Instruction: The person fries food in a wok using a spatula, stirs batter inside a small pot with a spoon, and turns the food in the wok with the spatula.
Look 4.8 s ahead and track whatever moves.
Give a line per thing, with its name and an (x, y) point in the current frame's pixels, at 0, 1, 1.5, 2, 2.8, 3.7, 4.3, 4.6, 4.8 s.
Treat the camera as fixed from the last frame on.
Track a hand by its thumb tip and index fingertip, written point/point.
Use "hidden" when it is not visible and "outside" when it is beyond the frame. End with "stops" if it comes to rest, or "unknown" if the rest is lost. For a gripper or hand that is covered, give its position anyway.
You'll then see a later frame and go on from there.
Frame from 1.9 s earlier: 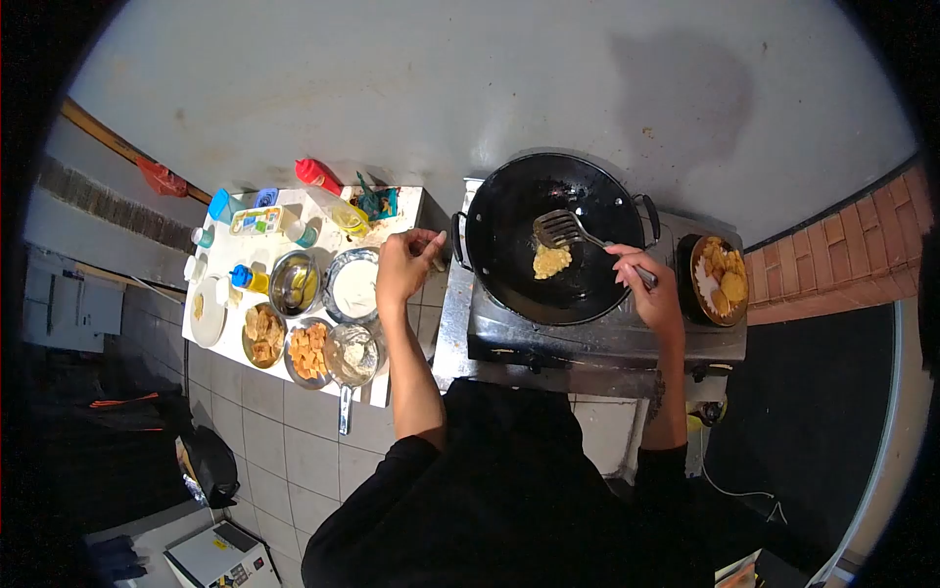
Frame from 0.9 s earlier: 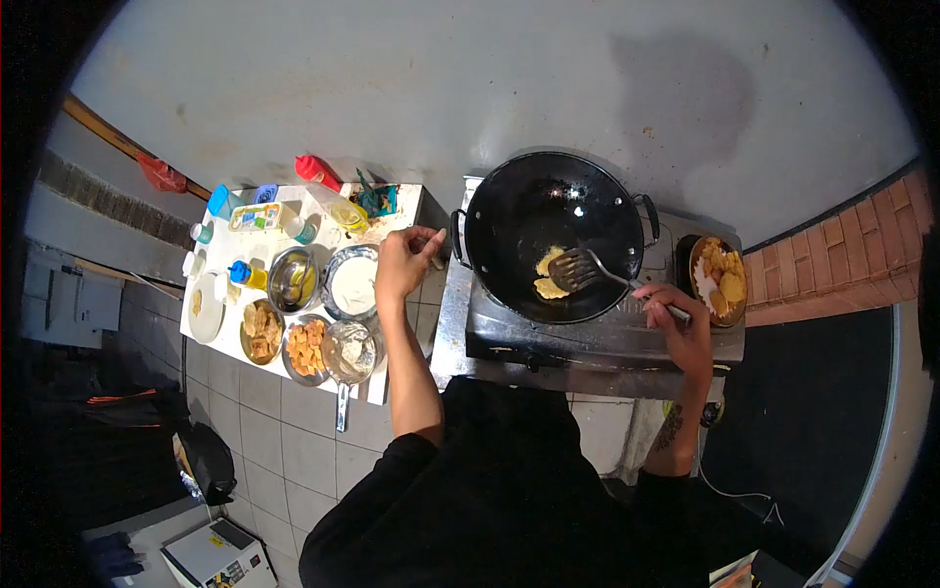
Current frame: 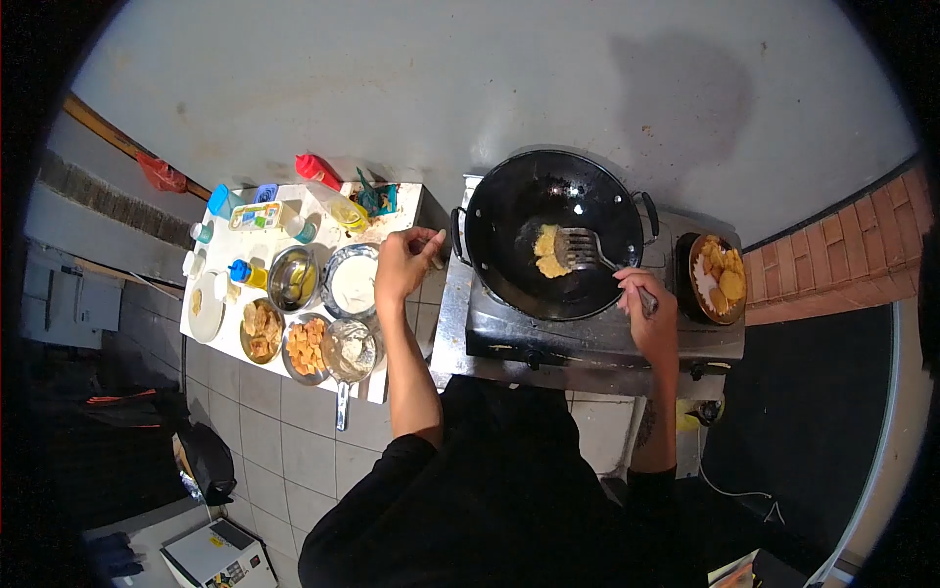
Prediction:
slotted metal spatula: (608, 263) (587, 238) (592, 251) (566, 265) (576, 261) (589, 244) (624, 241) (637, 264) (618, 256)
battered fritter piece: (546, 243) (525, 257) (525, 257) (515, 259) (530, 241) stops
battered fritter piece: (552, 265) (548, 271) (546, 238) (550, 239) (552, 233) (555, 235) (569, 231) stops
left hand: (444, 235)/(435, 238) (444, 233)/(435, 236) (444, 232)/(435, 236) (441, 230)/(432, 235) (451, 228)/(442, 234) (456, 230)/(446, 234) (453, 213)/(440, 221) (452, 215)/(438, 223) (456, 222)/(443, 227)
right hand: (629, 285)/(623, 285) (608, 236)/(603, 240) (621, 249)/(613, 257) (597, 261)/(590, 269) (605, 254)/(594, 262) (607, 243)/(598, 250) (635, 262)/(632, 256) (652, 269)/(648, 266) (639, 259)/(635, 257)

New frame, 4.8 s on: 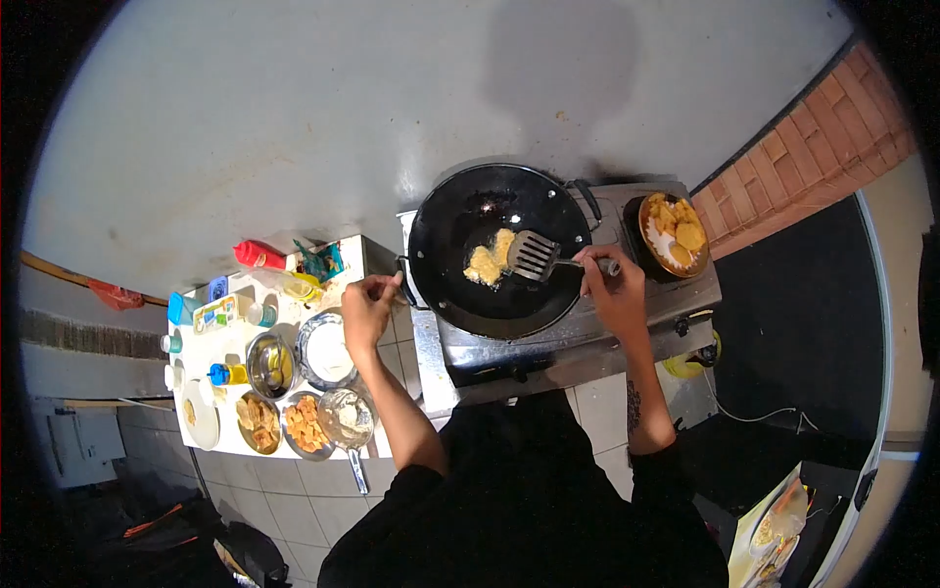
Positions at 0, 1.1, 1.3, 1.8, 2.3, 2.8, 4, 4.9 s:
slotted metal spatula: (566, 262) (542, 269) (548, 275) (519, 279) (528, 279) (567, 253) (520, 247) (531, 266)
battered fritter piece: (504, 245) (498, 249) (498, 252) (502, 257) (502, 257) (502, 257) (504, 264) (500, 271)
right hand: (587, 258)/(582, 257) (593, 251)/(580, 255) (589, 253)/(578, 258) (544, 268)/(538, 276) (574, 251)/(557, 263) (585, 251)/(578, 248) (536, 259)/(534, 249) (542, 271)/(542, 264)

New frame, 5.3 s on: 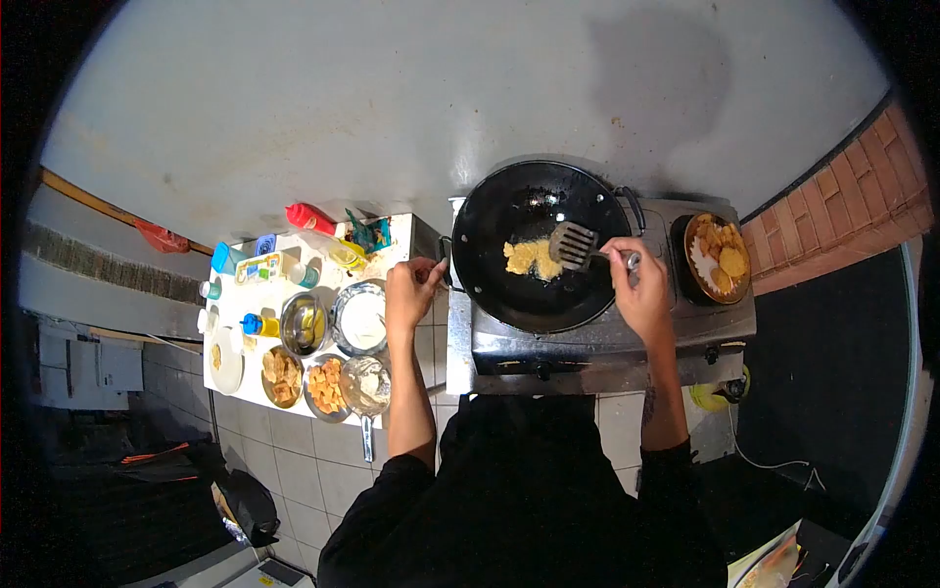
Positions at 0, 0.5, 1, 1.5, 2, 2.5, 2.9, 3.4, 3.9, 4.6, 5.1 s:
slotted metal spatula: (598, 253) (591, 249) (587, 248) (567, 243) (566, 247) (554, 248) (580, 264) (583, 286) (587, 238) (604, 257) (572, 279)
battered fritter piece: (520, 257) (520, 257) (492, 252) (498, 246) (493, 256) (498, 264) (514, 254) stops
battered fritter piece: (546, 260) (546, 260) (510, 264) (505, 263) (503, 271) (509, 277) (531, 289) (534, 275) (537, 276) (537, 276) (518, 301)
right hand: (609, 256)/(613, 250) (600, 246)/(602, 244) (620, 237)/(610, 241) (594, 242)/(587, 242) (603, 247)/(594, 244) (580, 269)/(572, 264) (623, 290)/(614, 286) (620, 305)/(612, 305) (613, 254)/(606, 251) (647, 255)/(637, 256) (615, 287)/(605, 286)

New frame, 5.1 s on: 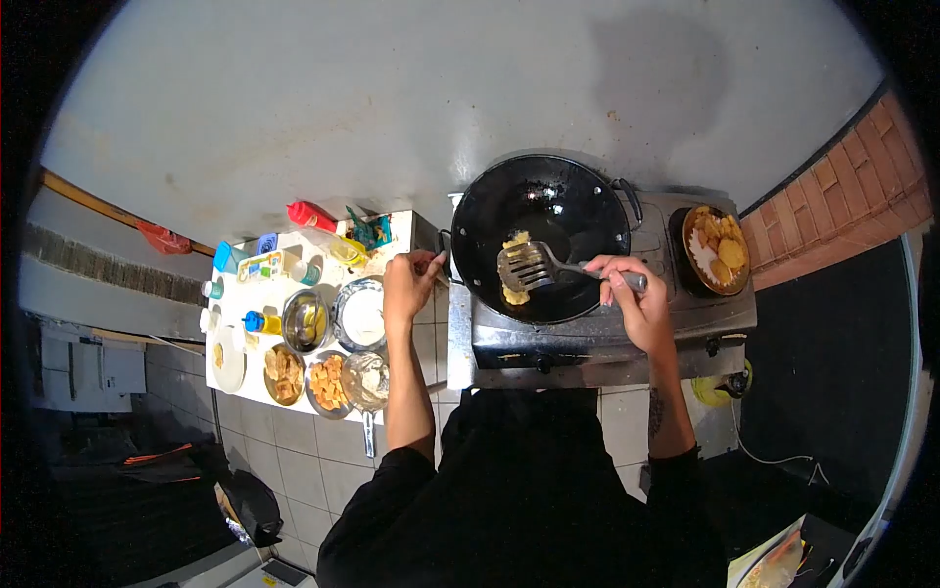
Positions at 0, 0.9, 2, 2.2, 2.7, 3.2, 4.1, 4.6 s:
slotted metal spatula: (570, 268) (614, 253) (577, 252) (564, 255) (630, 261) (638, 312) (621, 275) (621, 275)
battered fritter piece: (515, 290) (545, 262) (546, 250) stops
left hand: (442, 256)/(431, 259) (442, 259)/(433, 259) (444, 257)/(433, 261) (444, 258)/(434, 260) (444, 258)/(434, 261) (445, 256)/(433, 262) (425, 400)/(420, 392) (368, 443)/(350, 437)
right hand: (612, 275)/(602, 275) (630, 264)/(628, 257) (592, 259)/(590, 254) (583, 252)/(577, 250) (669, 285)/(662, 276) (672, 355)/(671, 333) (657, 321)/(654, 308) (439, 392)/(431, 382)

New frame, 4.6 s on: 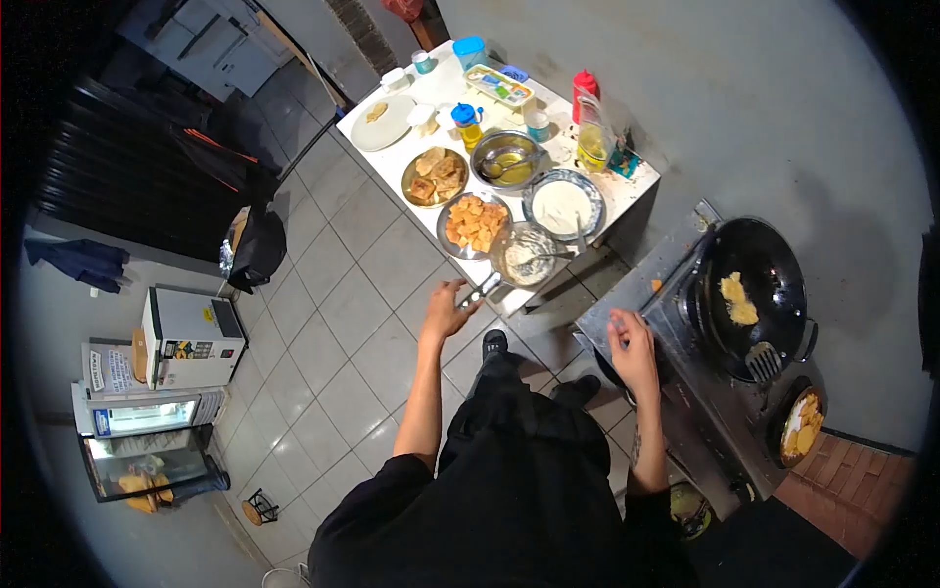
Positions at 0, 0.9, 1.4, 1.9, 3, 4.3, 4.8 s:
small metal batter pot: (521, 256) (528, 254) (570, 192) (597, 194) (431, 147) (260, 298) (255, 388)
metal spoon: (549, 256) (536, 256) (565, 200) (612, 209) (393, 154) (215, 297) (209, 389)
left hand: (480, 302)/(464, 282) (484, 285)/(465, 296) (503, 241)/(495, 247) (519, 233)/(498, 256) (369, 222)/(377, 246) (261, 358)/(277, 364) (281, 436)/(299, 441)
right hand: (612, 327)/(612, 314) (556, 279)/(555, 279) (581, 256)/(584, 254) (628, 295)/(636, 252) (450, 188)/(428, 155) (265, 283)/(230, 285) (247, 361)/(217, 372)

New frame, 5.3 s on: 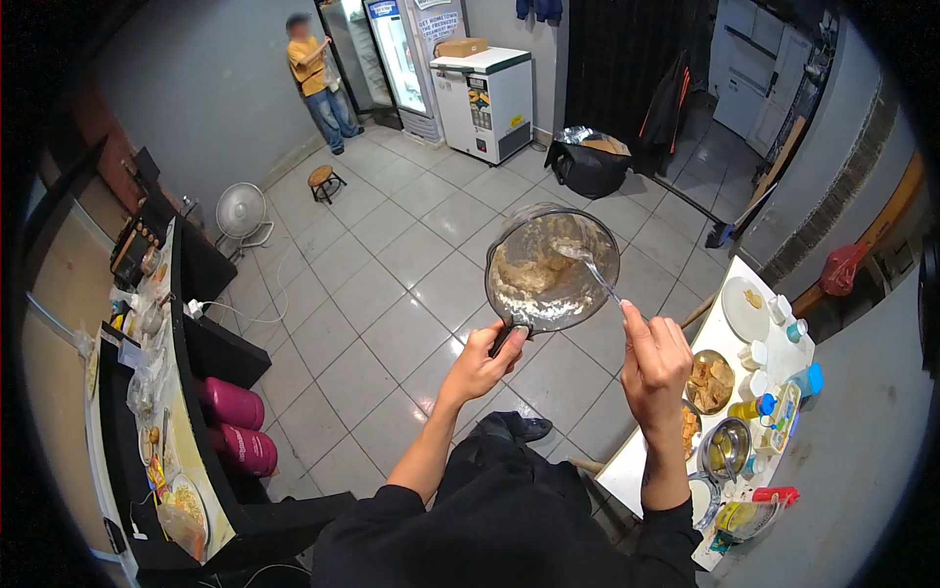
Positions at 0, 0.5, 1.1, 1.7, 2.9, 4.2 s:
small metal batter pot: (552, 268) (554, 266) (561, 263) (557, 264) (568, 262) (579, 257)
metal spoon: (596, 273) (603, 265) (590, 293) (584, 291) (602, 285) (628, 283)
left hand: (525, 334)/(518, 350) (527, 328)/(520, 341) (532, 326)/(524, 331) (530, 330)/(523, 333) (538, 328)/(526, 341) (550, 321)/(532, 335)
right hand: (633, 330)/(628, 302) (636, 329)/(631, 291) (611, 337)/(611, 313) (608, 335)/(608, 315) (633, 338)/(633, 317) (648, 329)/(653, 310)

